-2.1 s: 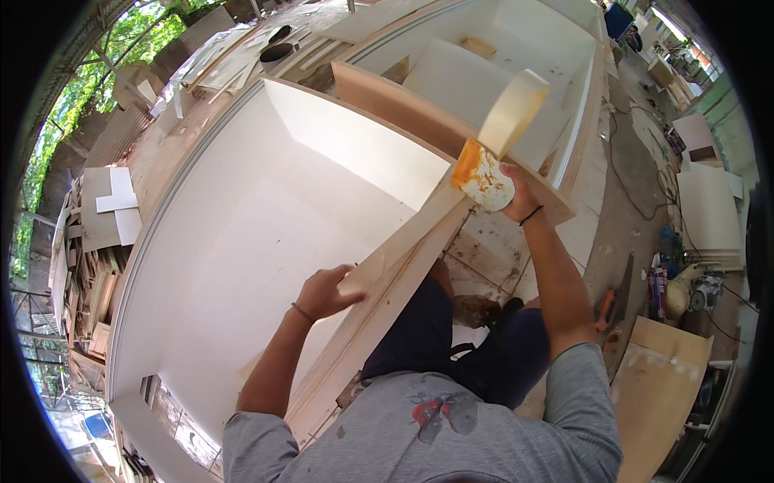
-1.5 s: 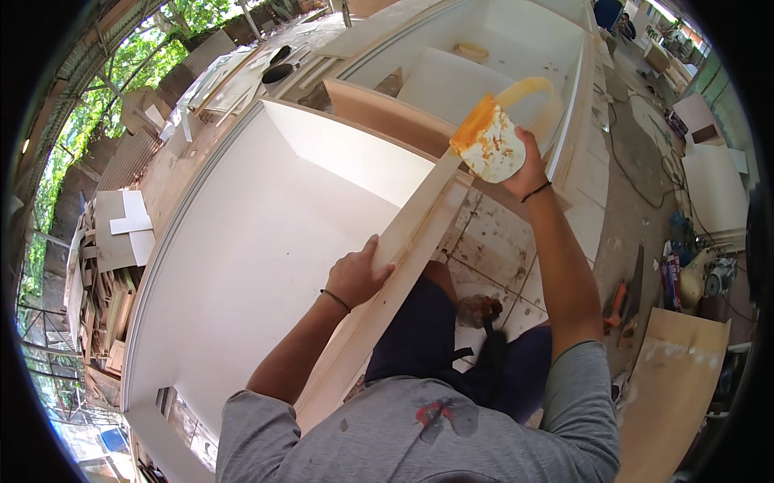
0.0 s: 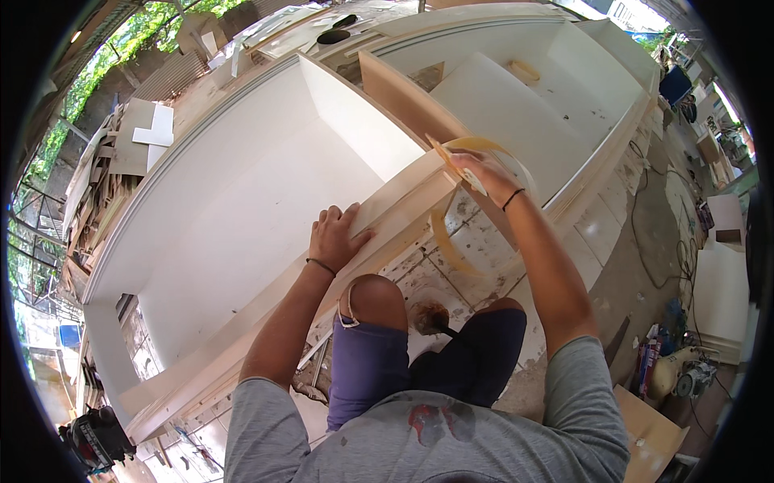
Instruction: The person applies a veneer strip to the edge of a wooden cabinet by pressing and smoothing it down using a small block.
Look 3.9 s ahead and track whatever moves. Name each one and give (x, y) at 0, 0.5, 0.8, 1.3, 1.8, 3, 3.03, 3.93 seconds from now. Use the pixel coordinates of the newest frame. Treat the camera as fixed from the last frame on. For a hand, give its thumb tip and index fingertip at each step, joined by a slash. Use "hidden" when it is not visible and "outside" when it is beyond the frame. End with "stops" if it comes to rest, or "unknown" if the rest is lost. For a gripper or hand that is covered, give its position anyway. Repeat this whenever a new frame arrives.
long pale veneer strip: (377, 202) (368, 179) (417, 89) (483, 16) (426, 141) (377, 211) stops
white glue-stained spreader: (457, 168) (541, 199) (623, 106) hidden (636, 138) (427, 171) (427, 173) (420, 182)
left hand: (367, 235)/(353, 203) (352, 205)/(343, 173) (398, 72)/(384, 77) outside/(432, 16) (408, 164)/(392, 154) (357, 243)/(347, 221) stops
right hand: (451, 157)/(445, 154) (544, 176)/(523, 174) (666, 107)/(622, 81) unknown

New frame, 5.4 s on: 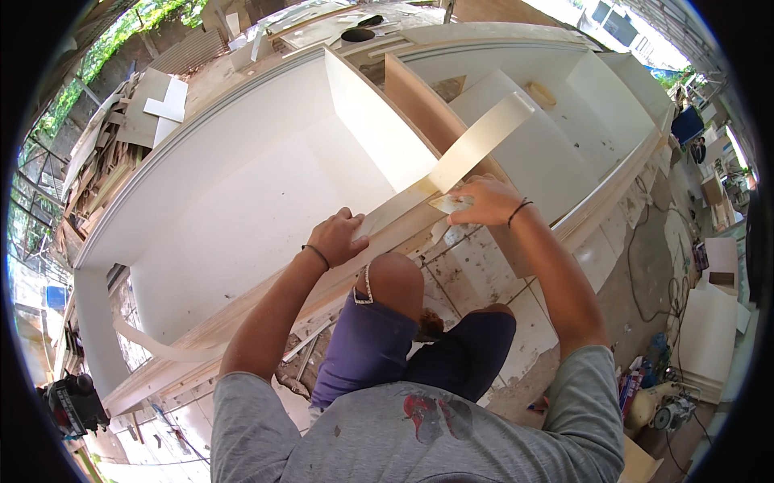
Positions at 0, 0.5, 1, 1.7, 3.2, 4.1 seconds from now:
long pale veneer strip: (387, 213) (385, 212) (384, 213) (371, 228) (372, 236) (378, 228)
white glue-stained spreader: (451, 203) (418, 163) (418, 181) (402, 216) (415, 216) (422, 221)
left hand: (365, 239)/(359, 215) (364, 234)/(362, 217) (368, 238)/(363, 219) (367, 242)/(363, 216) (365, 255)/(359, 231) (376, 250)/(369, 227)
right hand: (451, 221)/(453, 193) (414, 130)/(404, 152) (420, 178)/(409, 174) (400, 242)/(405, 206) (407, 248)/(415, 211) (417, 255)/(423, 219)

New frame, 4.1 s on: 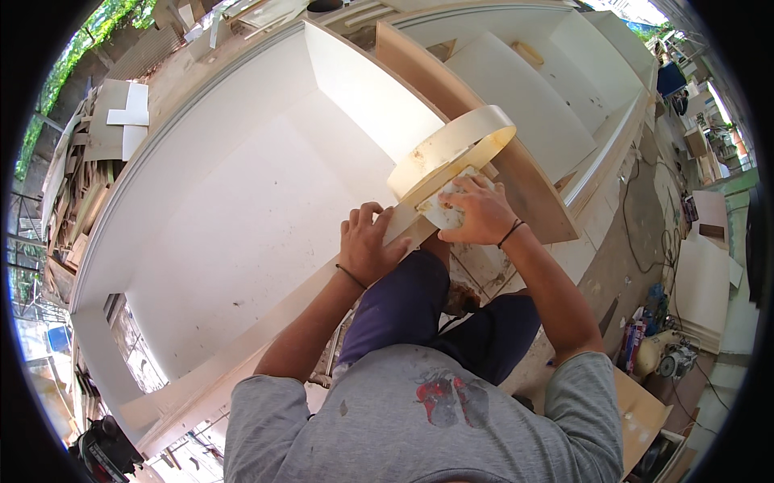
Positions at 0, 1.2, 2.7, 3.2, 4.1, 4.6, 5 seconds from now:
long pale veneer strip: (403, 215) (382, 228) (371, 240) (375, 241) (376, 240) (379, 236) (382, 218)
white glue-stained spreader: (446, 202) (452, 209) (418, 216) (420, 213) (419, 212) (431, 231) (409, 235)
left hand: (404, 238)/(393, 214) (376, 254)/(356, 229) (374, 258)/(356, 236) (376, 257)/(359, 235) (378, 257)/(359, 235) (378, 256)/(358, 235) (391, 243)/(373, 224)
right hand: (446, 238)/(445, 199) (453, 241)/(454, 206) (411, 252)/(412, 212) (417, 248)/(417, 209) (417, 249)/(415, 210) (435, 265)/(432, 225) (419, 269)/(409, 221)

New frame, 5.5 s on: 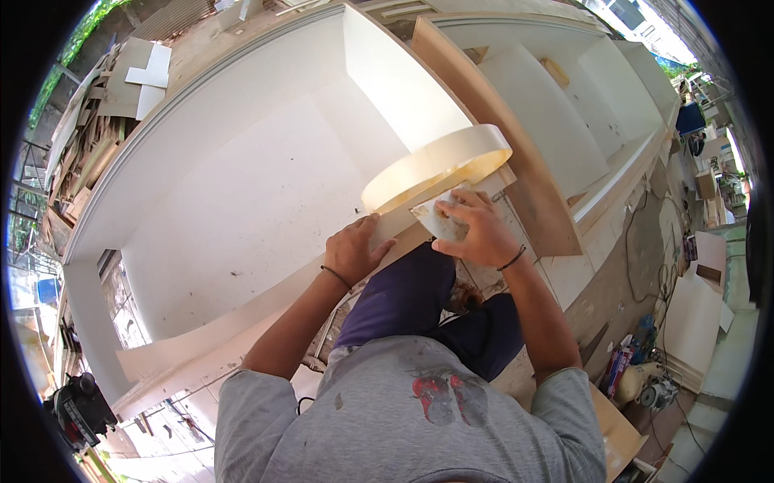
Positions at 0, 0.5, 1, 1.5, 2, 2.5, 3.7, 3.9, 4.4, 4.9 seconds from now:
white glue-stained spreader: (441, 215) (466, 195) (470, 195) (480, 173) (487, 184) (487, 207) (428, 213) stops
right hand: (439, 245)/(442, 204) (465, 224)/(466, 190) (468, 224)/(469, 190) (479, 201)/(478, 168) (487, 211)/(486, 180) (497, 229)/(476, 194) (420, 248)/(425, 206) stops

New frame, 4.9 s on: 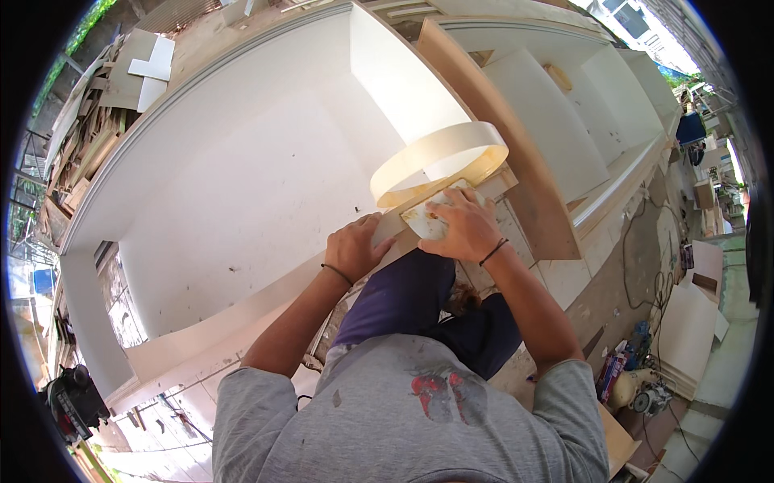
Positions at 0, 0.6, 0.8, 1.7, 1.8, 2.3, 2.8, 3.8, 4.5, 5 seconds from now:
long pale veneer strip: (391, 223) (396, 213) (384, 201) (608, 41) (576, 76) (492, 176) (469, 141) (531, 144) stops
white glue-stained spreader: (434, 214) (456, 231) (494, 232) (578, 298) (568, 300) (550, 309) (555, 315) (553, 337) (503, 356) (543, 351)
glue-crusted plastic bottle: (463, 299) (463, 299) (463, 299) (463, 299) (463, 299) (463, 299) (463, 299) (463, 299) (483, 276) (540, 272)
left hand: (391, 239)/(376, 215) (388, 236)/(375, 212) (381, 220)/(374, 194) (668, 76)/(643, 84) (622, 94)/(601, 105) (477, 188)/(463, 178) (454, 168)/(443, 130) (429, 297)/(446, 263) (469, 276)/(456, 254) (502, 254)/(501, 231)
right hand: (427, 247)/(432, 208) (449, 266)/(457, 224) (487, 268)/(497, 221) (560, 318)/(580, 284) (554, 321)/(574, 288) (538, 327)/(554, 297) (544, 333)/(555, 300) (574, 366)/(567, 329) (525, 376)/(518, 349) (563, 376)/(560, 344)

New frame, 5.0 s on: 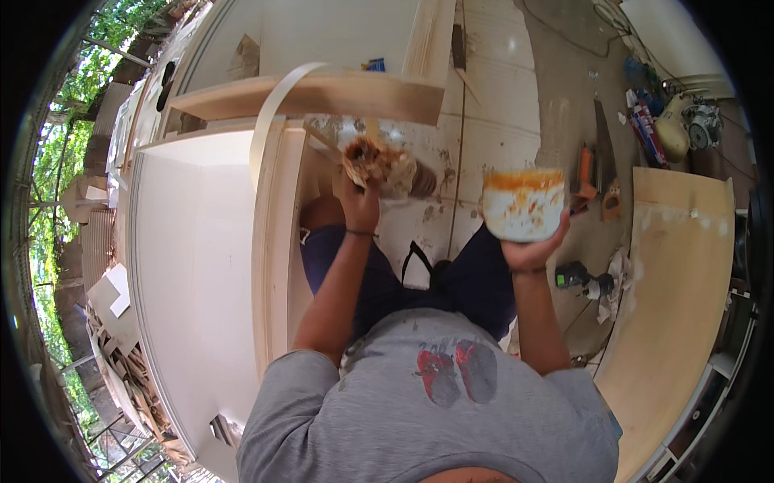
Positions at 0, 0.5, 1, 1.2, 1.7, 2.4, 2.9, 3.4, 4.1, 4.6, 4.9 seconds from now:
long pale veneer strip: (270, 105) (270, 105) (270, 105) (270, 105) (270, 105) (270, 105) (270, 105) (270, 105) (270, 105) (270, 105) (263, 131)
white glue-stained spreader: (524, 204) (485, 128) (478, 157) (464, 191) (430, 218) (423, 221) (492, 164) (531, 168) (549, 151) (530, 130) (535, 132)
glue-crusted plastic bottle: (385, 169) (443, 156) (384, 142) (362, 166) (357, 179) (345, 177) (372, 157) (425, 150) (428, 169) (421, 172) (421, 172)
left hand: (379, 170)/(364, 154) (452, 183)/(410, 116) (388, 173)/(398, 88) (347, 197)/(372, 130) (337, 219)/(351, 153) (326, 212)/(344, 141) (368, 190)/(384, 123) (434, 176)/(438, 115) (429, 191)/(413, 160) (272, 209)/(262, 176) (271, 212)/(261, 205)
right hand: (570, 212)/(540, 178) (519, 134)/(475, 107) (534, 151)/(481, 124) (512, 171)/(460, 160) (463, 186)/(412, 193) (455, 184)/(400, 200) (530, 160)/(477, 144) (590, 185)/(532, 140) (604, 167)/(565, 125) (585, 144)/(540, 109) (592, 128)/(540, 104)

